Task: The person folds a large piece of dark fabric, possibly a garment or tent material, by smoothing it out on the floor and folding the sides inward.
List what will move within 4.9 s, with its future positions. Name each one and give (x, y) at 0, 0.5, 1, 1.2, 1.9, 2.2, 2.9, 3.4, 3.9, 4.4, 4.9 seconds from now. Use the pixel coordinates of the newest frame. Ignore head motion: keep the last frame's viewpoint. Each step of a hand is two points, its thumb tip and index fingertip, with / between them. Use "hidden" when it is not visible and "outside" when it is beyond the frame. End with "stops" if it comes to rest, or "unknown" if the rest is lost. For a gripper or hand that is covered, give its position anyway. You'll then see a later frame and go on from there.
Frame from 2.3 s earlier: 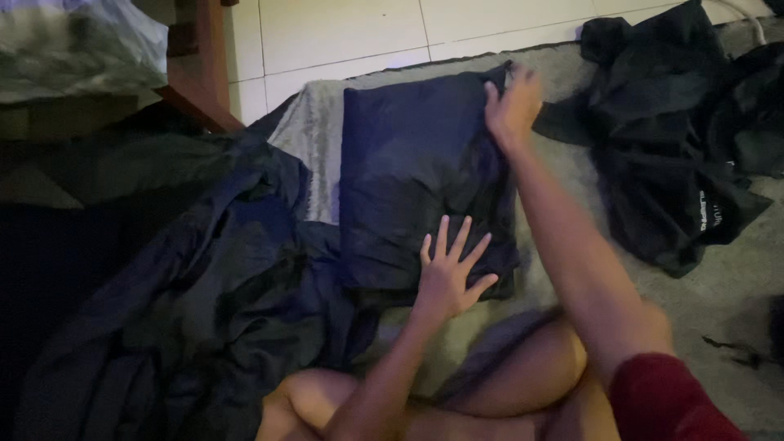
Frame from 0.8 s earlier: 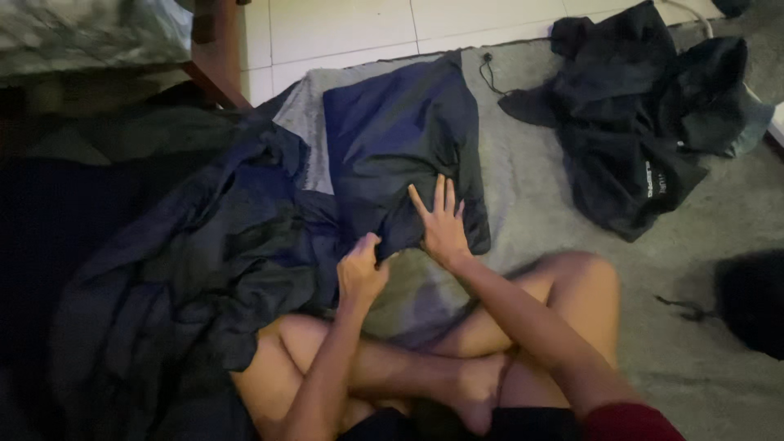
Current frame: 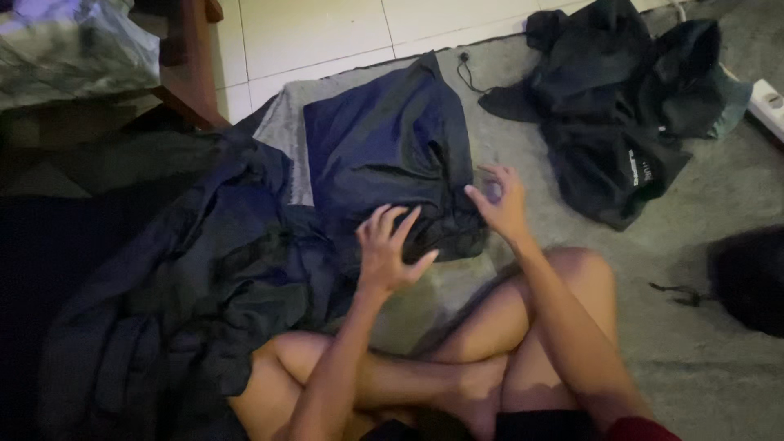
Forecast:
navy folded sleeping bag: (392, 163) (388, 160) (389, 167) (389, 165) (376, 143) stops
black drawstring stuff sack with white logo: (612, 172) (612, 172) (612, 172) (612, 172) (574, 160) (451, 205) (378, 200) (394, 187) (371, 212) (364, 229) (385, 214)
left hand: (434, 261)/(418, 219) (447, 188)/(451, 169) (433, 190)/(439, 186) (459, 198)/(460, 190) (454, 226)/(451, 199) (410, 240)/(407, 218) (330, 212)/(311, 197) (324, 233)/(324, 228) (429, 228)/(425, 215) (411, 242)/(407, 238) (333, 205)/(338, 203)
right hand: (463, 192)/(475, 176) (452, 204)/(461, 187) (445, 219)/(445, 210) (445, 222)/(443, 215) (505, 181)/(503, 171) (416, 244)/(411, 200) (453, 180)/(460, 169) (460, 184)/(462, 178) (428, 232)/(424, 210) (414, 218)/(425, 219) (453, 197)/(456, 189)

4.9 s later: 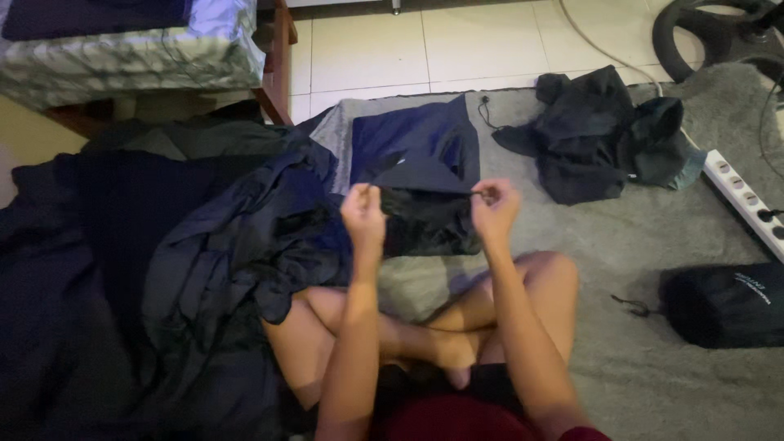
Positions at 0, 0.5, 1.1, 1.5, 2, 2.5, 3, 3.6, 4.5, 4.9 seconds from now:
black drawstring stuff sack with white logo: (419, 196) (424, 197) (429, 181) (440, 175) (437, 176) (418, 164) (409, 172) (422, 207) (425, 211) (417, 213)
left hand: (382, 186)/(385, 186) (420, 183)/(414, 187) (385, 173)/(379, 186) (370, 161)/(383, 158) (383, 165)/(390, 156) (379, 152)/(387, 150) (371, 148)/(374, 145) (431, 198)/(429, 201) (411, 189)/(417, 190) (390, 192)/(403, 192)
right hand: (466, 195)/(469, 188) (447, 193)/(446, 171) (488, 164)/(489, 161) (496, 145)/(481, 151) (499, 147)/(496, 153) (407, 202)/(418, 188) (397, 206)/(402, 192) (426, 202)/(434, 190) (439, 203)/(446, 197) (426, 208)/(438, 201)

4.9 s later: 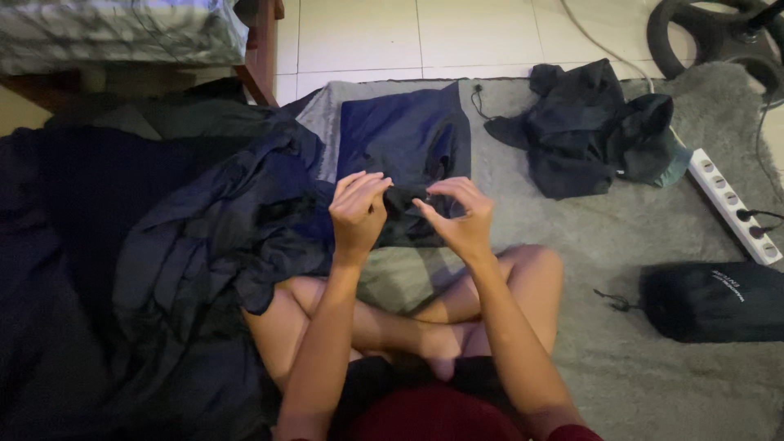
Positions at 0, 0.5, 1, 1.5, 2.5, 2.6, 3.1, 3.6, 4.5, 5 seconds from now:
black drawstring stuff sack with white logo: (407, 211) (410, 216) (413, 228) (421, 227) (415, 216) (408, 220) (399, 237) (410, 239) (409, 250) (426, 235)
left hand: (379, 187)/(392, 188) (419, 220)/(420, 204) (425, 220)/(421, 205) (422, 223)/(417, 205) (416, 199)/(409, 183) (416, 194)/(408, 178) (411, 193)/(408, 177) (399, 185)/(394, 184) (396, 174)/(396, 165) (433, 188)/(434, 157)
right hand: (416, 205)/(429, 197) (412, 212)/(428, 196) (416, 206)/(421, 206) (451, 182)/(448, 186) (440, 174)/(430, 160) (411, 201)/(409, 181) (410, 198)/(411, 206) (407, 200)/(403, 209) (412, 200)/(411, 219) (455, 117)/(442, 132)

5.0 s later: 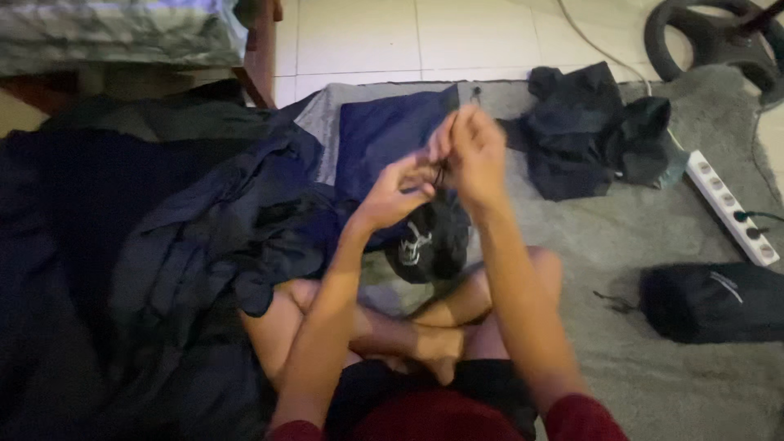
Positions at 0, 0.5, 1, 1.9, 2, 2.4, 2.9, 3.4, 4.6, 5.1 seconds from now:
navy folded sleeping bag: (397, 149) (397, 149) (397, 149) (397, 149) (397, 149) (397, 149) (397, 149) (397, 149) (415, 140) (418, 127)
black drawstring stuff sack with white logo: (429, 240) (440, 185) (429, 218) (445, 188) (436, 188) (446, 188) (470, 184) (530, 169) (524, 188) (524, 188)
left hand: (435, 192)/(436, 162) (415, 163)/(445, 153) (395, 257)/(399, 240) (400, 179)/(403, 174) (397, 166)/(396, 169) (428, 197)/(408, 160) (447, 175)/(462, 163) (415, 239)/(405, 188) (388, 229)/(398, 199) (395, 203)/(392, 199)
right hand: (458, 123)/(445, 137) (458, 196)/(458, 172) (451, 244)/(442, 238) (506, 174)/(487, 174) (486, 184)/(476, 190) (481, 191)/(498, 169) (495, 194)/(510, 151) (538, 174)/(541, 150) (425, 220)/(423, 208) (427, 212)/(420, 199)

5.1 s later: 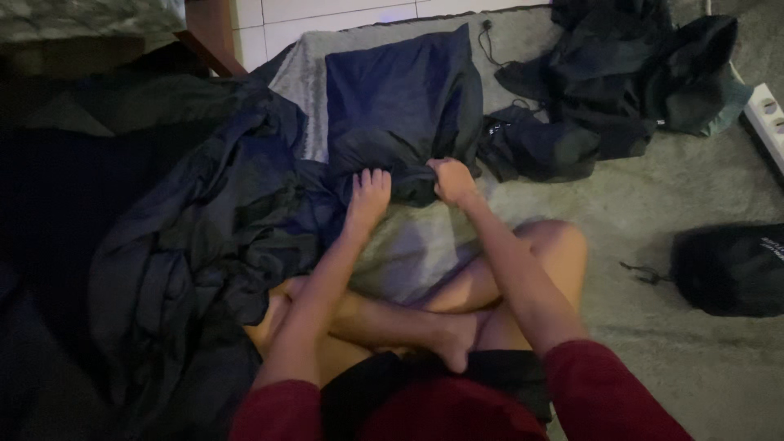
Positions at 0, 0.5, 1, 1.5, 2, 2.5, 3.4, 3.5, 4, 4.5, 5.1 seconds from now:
navy folded sleeping bag: (404, 120) (406, 147) (404, 149) (405, 126) (399, 132) (397, 135) (415, 155) (416, 146) (409, 132) (408, 160) (417, 171)
left hand: (392, 180)/(388, 175) (397, 209)/(397, 198) (407, 226)/(390, 191) (404, 196)/(386, 193) (401, 186)/(384, 199) (398, 185)/(381, 210) (405, 228)/(395, 191) (407, 219)/(394, 197) (405, 208)/(393, 191) (403, 232)/(398, 188) (403, 240)/(393, 206)
right hand: (431, 185)/(422, 170) (421, 202)/(422, 192) (409, 203)/(425, 197) (407, 197)/(426, 206) (409, 195)/(423, 189) (425, 224)/(424, 190) (430, 226)/(423, 187) (437, 227)/(429, 182) (426, 213)/(434, 190) (430, 220)/(436, 206) (432, 227)/(436, 212)

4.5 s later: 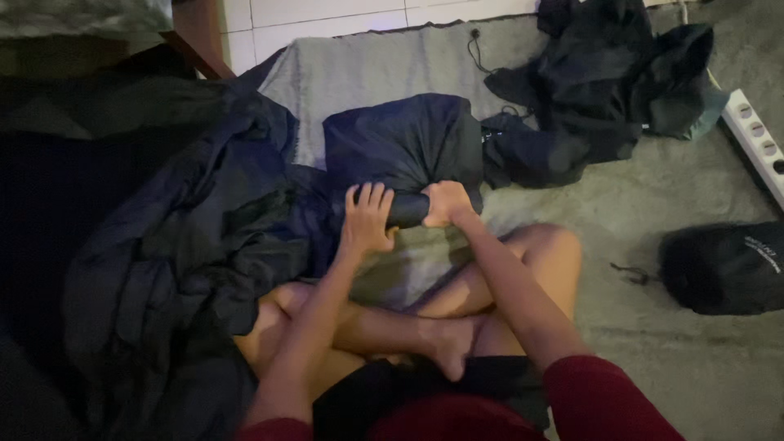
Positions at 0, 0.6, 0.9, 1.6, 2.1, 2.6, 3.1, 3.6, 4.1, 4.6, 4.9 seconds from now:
navy folded sleeping bag: (404, 164) (406, 170) (405, 166) (402, 170) (404, 181) (406, 174) (407, 188) (405, 179) (406, 172) (402, 165) (403, 188)
left hand: (397, 239)/(391, 195) (396, 247)/(385, 213) (399, 236)/(383, 211) (403, 238)/(390, 186) (391, 243)/(382, 207) (400, 222)/(383, 197) (403, 240)/(388, 207) (393, 224)/(394, 181) (400, 225)/(393, 178) (403, 213)/(392, 174) (390, 228)/(394, 191)
right hand: (423, 226)/(428, 212) (426, 233)/(428, 218) (431, 231)/(421, 187) (425, 224)/(428, 203) (421, 231)/(426, 207) (425, 234)/(422, 182) (425, 233)/(428, 208) (421, 220)/(427, 191) (419, 218)/(412, 170) (409, 205)/(415, 181) (405, 216)/(413, 184)

